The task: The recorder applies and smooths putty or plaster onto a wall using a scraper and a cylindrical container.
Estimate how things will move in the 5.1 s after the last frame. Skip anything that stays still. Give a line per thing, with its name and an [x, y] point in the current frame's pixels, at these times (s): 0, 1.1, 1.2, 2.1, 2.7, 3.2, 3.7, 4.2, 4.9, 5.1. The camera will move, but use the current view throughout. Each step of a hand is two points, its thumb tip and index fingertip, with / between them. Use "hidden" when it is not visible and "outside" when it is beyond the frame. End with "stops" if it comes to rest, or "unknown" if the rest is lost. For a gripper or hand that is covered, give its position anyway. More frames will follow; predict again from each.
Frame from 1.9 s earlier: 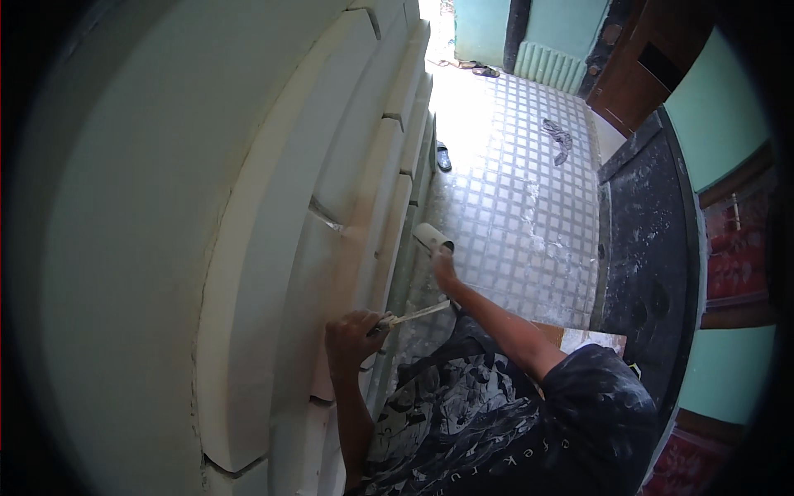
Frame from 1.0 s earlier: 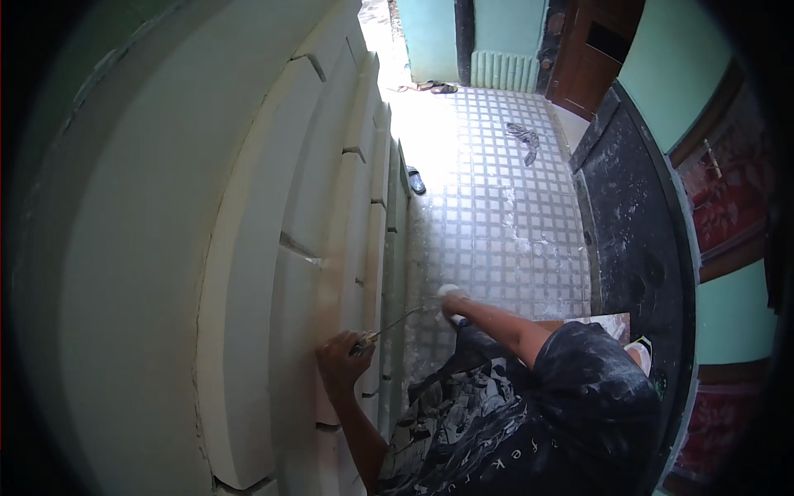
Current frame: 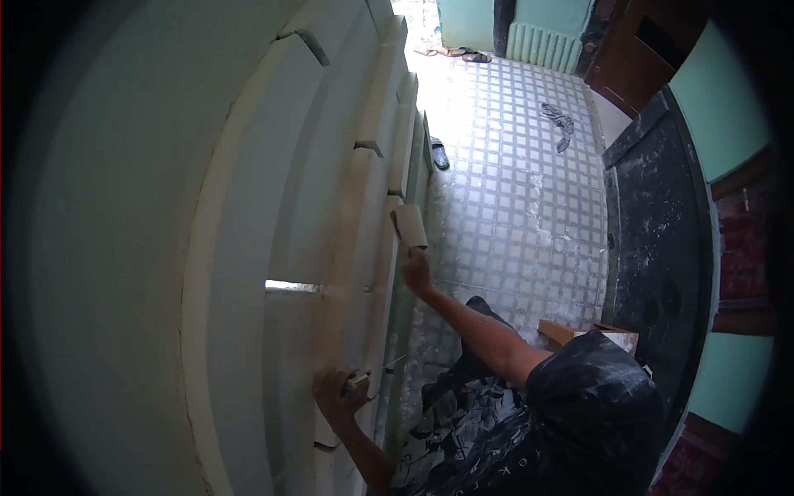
metal putty scraper: [367, 376] [376, 395] [377, 392] [379, 379] [374, 381] [410, 364] [444, 365] [467, 344] [417, 382] [412, 386]
rolled white sandpaper sheet: [409, 228] [410, 172] [403, 179] [439, 306] [425, 353] [448, 346] [469, 352] [482, 330] [436, 159] [389, 184]
left hand: [357, 374]/[351, 373] [370, 391]/[349, 385] [368, 388]/[349, 382] [369, 374]/[363, 374] [408, 385]/[404, 381] [440, 367]/[439, 370] [467, 371]/[468, 374] [483, 360]/[470, 363] [442, 381]/[437, 380] [435, 381]/[428, 381]
right hand: [402, 248]/[403, 257] [403, 184]/[398, 191] [396, 187]/[395, 195] [452, 309]/[442, 304] [441, 343]/[428, 339] [459, 341]/[447, 322] [473, 349]/[467, 324] [499, 339]/[496, 333] [430, 162]/[432, 163] [382, 206]/[387, 202]

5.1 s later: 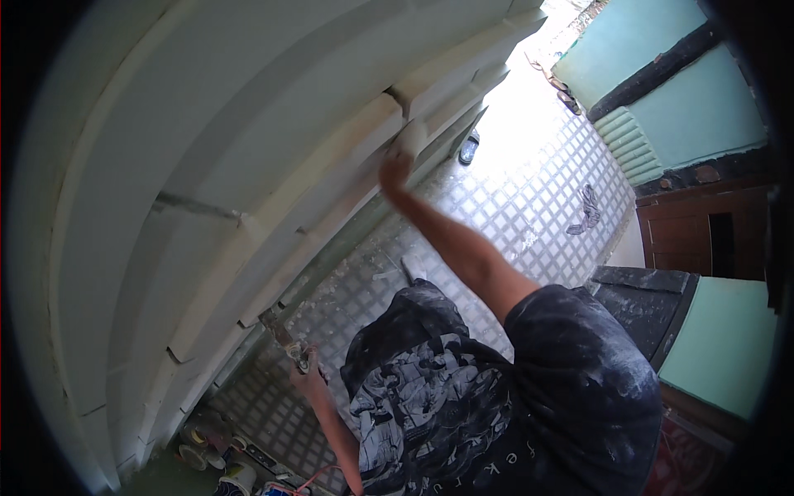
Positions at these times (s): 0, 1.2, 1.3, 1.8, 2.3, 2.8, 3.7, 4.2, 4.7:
metal putty scraper: [285, 341] [283, 331] [291, 336] [292, 309] [311, 294] [299, 325] [265, 420] [229, 469] [193, 458]
rolled white sandpaper sheet: [411, 139] [493, 92] [490, 92] [501, 87] [448, 129] [367, 235] [301, 368] [273, 355] [245, 370]
left hand: [308, 352]/[303, 346] [316, 333]/[306, 328] [327, 340]/[315, 332] [337, 319]/[331, 311] [347, 303]/[338, 299] [333, 328]/[326, 327] [282, 417]/[280, 414] [238, 459]/[233, 460] [207, 449]/[199, 445]
right hand: [387, 153]/[395, 153] [486, 94]/[483, 103] [483, 96]/[480, 105] [497, 96]/[497, 104] [461, 148]/[457, 145] [394, 248]/[391, 247] [305, 378]/[301, 364] [269, 347]/[271, 347] [243, 355]/[241, 358]

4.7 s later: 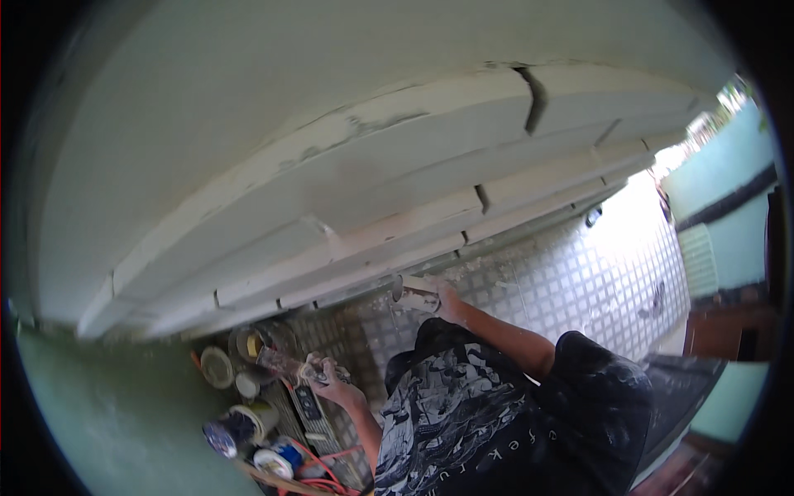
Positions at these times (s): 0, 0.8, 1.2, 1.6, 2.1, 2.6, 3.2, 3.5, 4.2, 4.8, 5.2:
metal putty scraper: [293, 367] [316, 318] [303, 328] [307, 323] [305, 312] [342, 315] [408, 277] [406, 257] [387, 244] [415, 238] [416, 252]
rolled white sandpaper sheet: [416, 294] [410, 265] [437, 273] [413, 254] [424, 250] [464, 262] [494, 269] [506, 226] [484, 229] [564, 219] [551, 216]
left hand: [331, 360]/[315, 354] [326, 311]/[320, 306] [311, 321]/[307, 313] [318, 316]/[311, 315] [319, 308]/[310, 309] [334, 297]/[338, 291] [405, 267]/[402, 256] [417, 252]/[410, 242] [403, 225]/[396, 230] [414, 237]/[413, 225] [411, 245]/[415, 233]
right hand: [428, 276]/[417, 280] [395, 266]/[386, 269] [424, 278]/[414, 270] [412, 248]/[403, 246] [409, 255]/[414, 258] [456, 270]/[446, 276] [491, 272]/[486, 278] [491, 227]/[491, 232] [473, 237]/[470, 239] [554, 212]/[552, 219] [547, 208]/[552, 216]

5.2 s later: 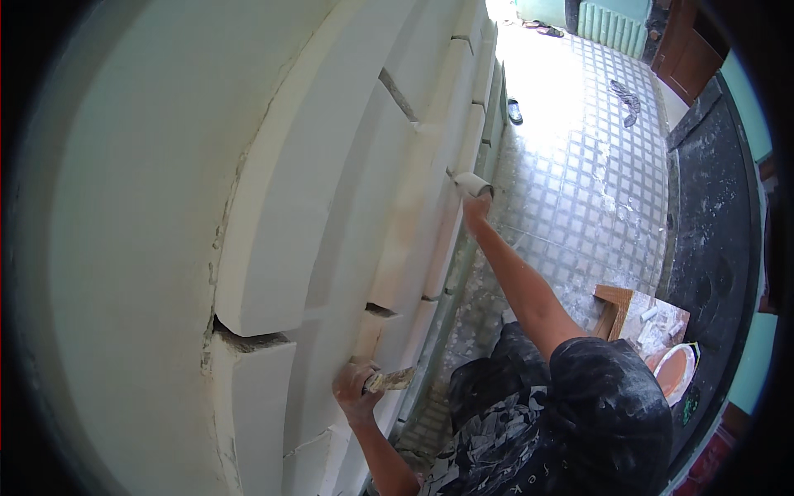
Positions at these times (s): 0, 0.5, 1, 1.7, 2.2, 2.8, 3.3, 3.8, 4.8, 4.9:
metal putty scraper: [388, 381] [387, 375] [385, 374] [391, 367] [414, 365] [369, 475] [346, 476] [349, 469] [432, 410] [435, 403]
rolled white sandpaper sheet: [473, 187] [469, 167] [454, 210] [454, 221] [469, 300] [405, 397] [497, 362] [497, 348] [586, 279] [589, 278]
left hand: [381, 378]/[371, 373] [378, 376]/[370, 371] [375, 378]/[369, 371] [376, 374]/[372, 366] [386, 386]/[387, 374] [365, 481]/[360, 473] [367, 476]/[364, 480] [395, 472]/[381, 465] [474, 397]/[454, 391] [479, 391]/[457, 386]
right hand: [462, 187]/[474, 184] [454, 176]/[459, 176] [438, 229]/[441, 221] [446, 253]/[447, 239] [469, 319]/[471, 315] [398, 398]/[406, 391] [494, 368]/[498, 364] [496, 356]/[497, 354] [581, 288]/[585, 285] [587, 286]/[591, 284]

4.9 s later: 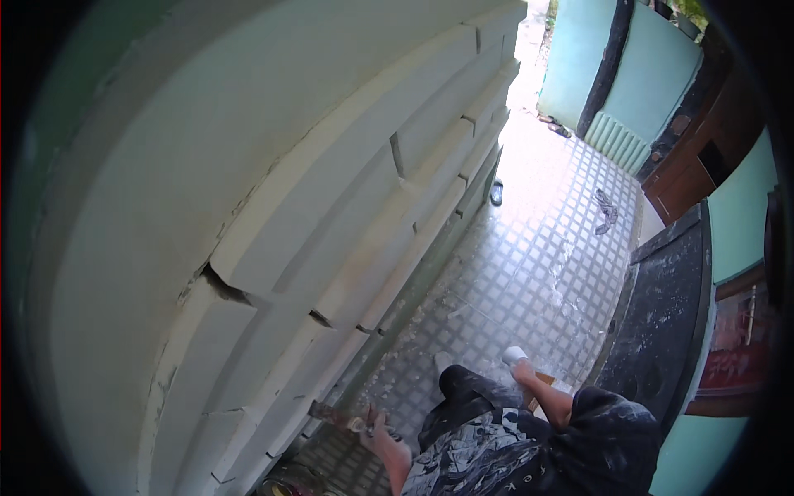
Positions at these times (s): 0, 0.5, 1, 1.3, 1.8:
metal putty scraper: [344, 419] [380, 442] [438, 380] [454, 323] [449, 277]
rolled white sandpaper sheet: [515, 357] [507, 342] [503, 324] [509, 236] [486, 192]
left hand: [386, 420]/[368, 410] [419, 430]/[393, 421] [466, 385]/[461, 377] [483, 325]/[477, 320] [479, 274]/[474, 278]
right hand: [511, 364]/[515, 364] [506, 343]/[503, 341] [505, 318]/[500, 325] [510, 237]/[510, 241] [483, 197]/[484, 197]

